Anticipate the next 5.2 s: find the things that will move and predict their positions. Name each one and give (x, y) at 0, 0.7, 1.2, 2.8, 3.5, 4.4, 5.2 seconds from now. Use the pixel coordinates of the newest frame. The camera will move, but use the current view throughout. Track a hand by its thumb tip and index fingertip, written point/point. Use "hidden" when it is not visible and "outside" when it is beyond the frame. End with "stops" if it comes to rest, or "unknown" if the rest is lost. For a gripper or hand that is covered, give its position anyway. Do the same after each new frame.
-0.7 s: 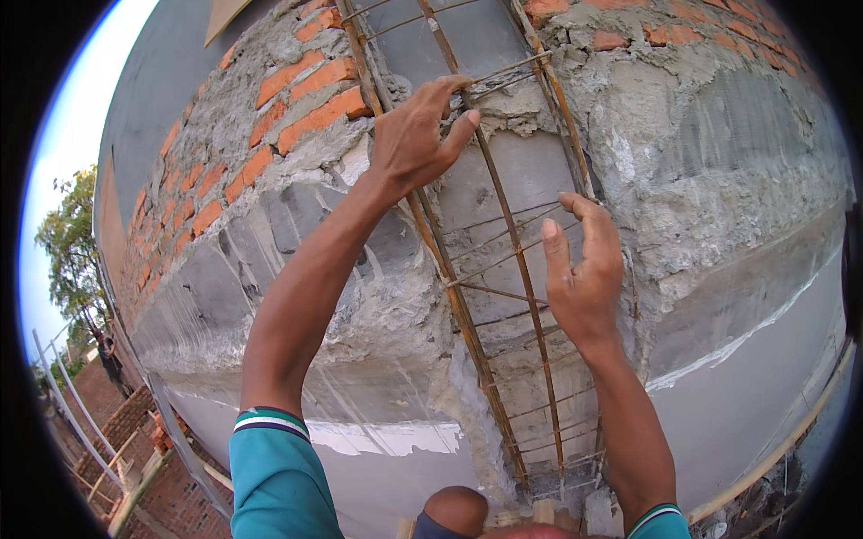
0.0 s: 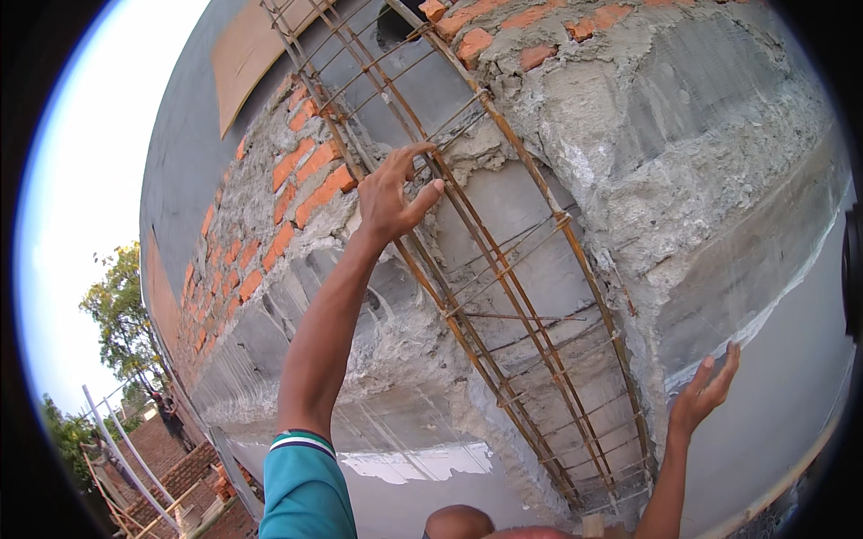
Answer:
left hand: (442, 186)/(431, 148) (441, 187)/(431, 157) (437, 202)/(431, 163) (420, 153)/(406, 129) (415, 155)/(416, 140) (425, 169)/(427, 147) (429, 172)/(429, 148)
right hand: (716, 357)/(734, 340) (700, 374)/(722, 357) (704, 381)/(726, 361) (635, 431)/(662, 391) (519, 432)/(521, 430) (517, 418)/(524, 402) (507, 445)/(529, 415)

